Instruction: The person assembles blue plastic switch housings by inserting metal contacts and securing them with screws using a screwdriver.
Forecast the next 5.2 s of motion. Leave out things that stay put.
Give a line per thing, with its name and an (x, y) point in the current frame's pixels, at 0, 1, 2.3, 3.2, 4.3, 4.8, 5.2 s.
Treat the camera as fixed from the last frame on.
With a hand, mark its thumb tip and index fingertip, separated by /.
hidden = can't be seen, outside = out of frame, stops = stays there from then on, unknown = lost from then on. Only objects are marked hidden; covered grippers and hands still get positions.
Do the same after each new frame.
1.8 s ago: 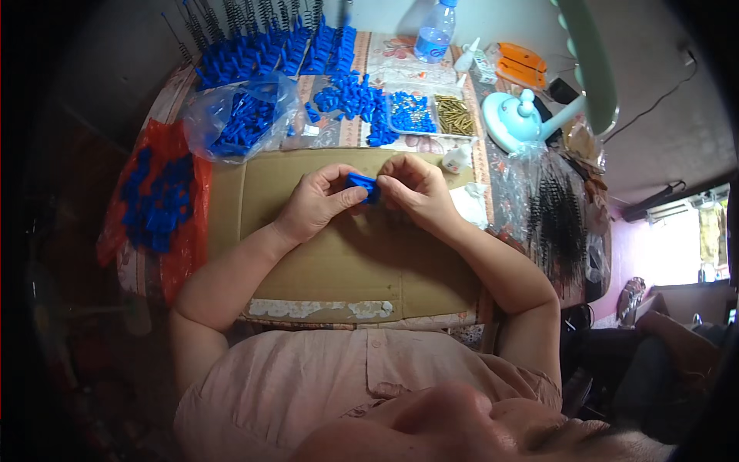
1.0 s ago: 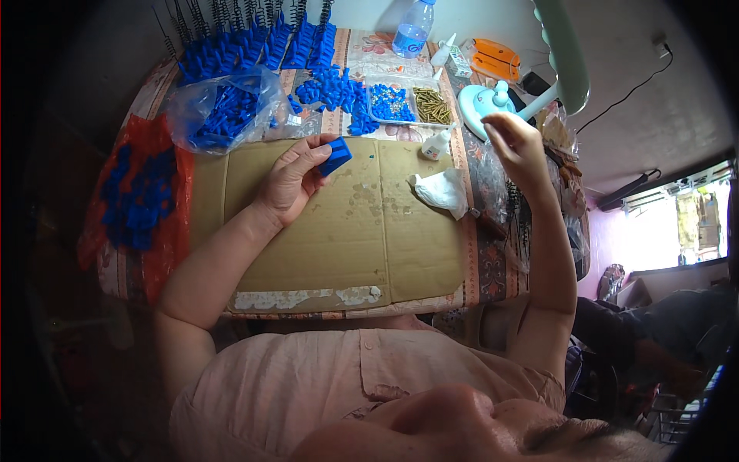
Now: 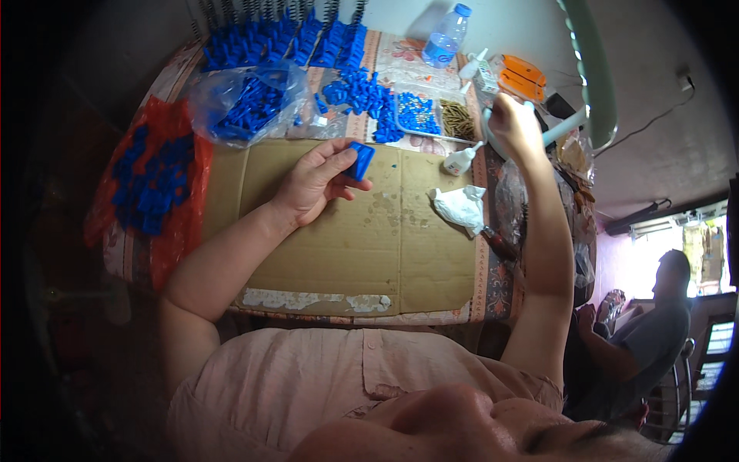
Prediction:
blue plastic switch housing: (359, 162) (373, 175) (368, 200) (364, 200) (359, 202) stops
left hand: (348, 153)/(360, 144) (367, 177)/(371, 160) (255, 185)/(253, 182) (268, 87)/(268, 81) (358, 184)/(363, 173) (361, 192)/(362, 180) (361, 194)/(362, 182)
right hand: (494, 114)/(497, 109) (395, 185)/(398, 181) (388, 207)/(377, 190) (383, 204)/(379, 194) stops

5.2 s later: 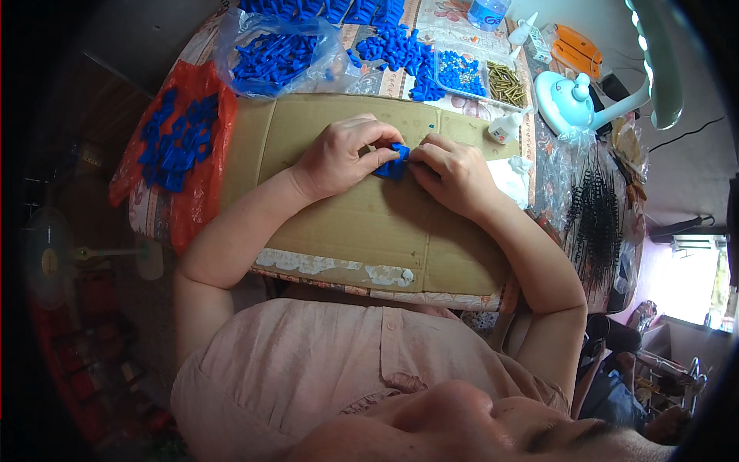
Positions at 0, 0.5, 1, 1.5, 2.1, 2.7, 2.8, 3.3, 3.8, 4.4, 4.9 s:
small blue plastic lever: (397, 149) (400, 148) (401, 158) (402, 154) (401, 164) (400, 162) (397, 162) (394, 163) (402, 159) (411, 173) (410, 180)
left hand: (393, 154)/(394, 140) (394, 155)/(396, 141) (389, 165)/(399, 147) (383, 165)/(386, 141) (385, 160)/(390, 141) (444, 64)/(443, 62) (455, 56)/(456, 53) (454, 62)/(453, 56) (430, 101)/(422, 98) (393, 147)/(395, 144) (391, 157)/(395, 151)
right hand: (418, 170)/(416, 161) (415, 166)/(412, 157) (411, 176)/(413, 163) (410, 175)/(405, 152) (406, 184)/(399, 158) (402, 179)/(401, 154) (400, 180)/(399, 155) (400, 179)/(396, 155) (406, 176)/(405, 154) (415, 177)/(412, 150) (415, 181)/(415, 159)

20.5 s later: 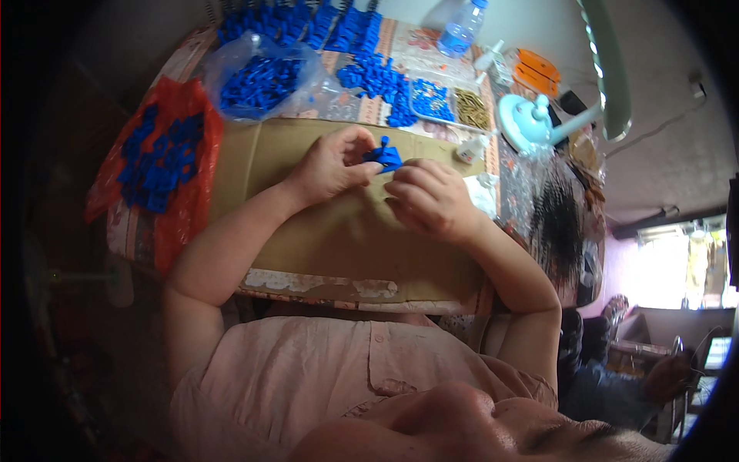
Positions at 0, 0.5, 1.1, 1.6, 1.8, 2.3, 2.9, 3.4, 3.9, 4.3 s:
blue plastic switch housing: (385, 159) (382, 154) (377, 155) (380, 156) (377, 155) (380, 152) (374, 137) (374, 135) stops
small blue plastic lever: (385, 143) (377, 138) (370, 138) (374, 137) (371, 137) (378, 138) hidden hidden hidden hidden
crumpled white tissue: (482, 194) (482, 194) (471, 193) (513, 177) stops
screwdriver with dark red handle: hidden (496, 221) (496, 221) (496, 221) (493, 218) (476, 180) (440, 179) (429, 187) (428, 191) (427, 183)
left hand: (377, 170)/(375, 150) (372, 163)/(370, 147) (367, 163)/(364, 148) (369, 162)/(367, 147) (367, 162)/(366, 147) (370, 164)/(367, 147) (367, 153)/(359, 133) stops
right hand: (396, 202)/(391, 188) (520, 197)/(528, 205) (481, 213)/(490, 204) (528, 199)/(535, 197) (496, 230)/(506, 224) (481, 199)/(486, 181) (446, 199)/(448, 175) (436, 208)/(436, 188) (429, 211)/(433, 191) (433, 203)/(437, 187)

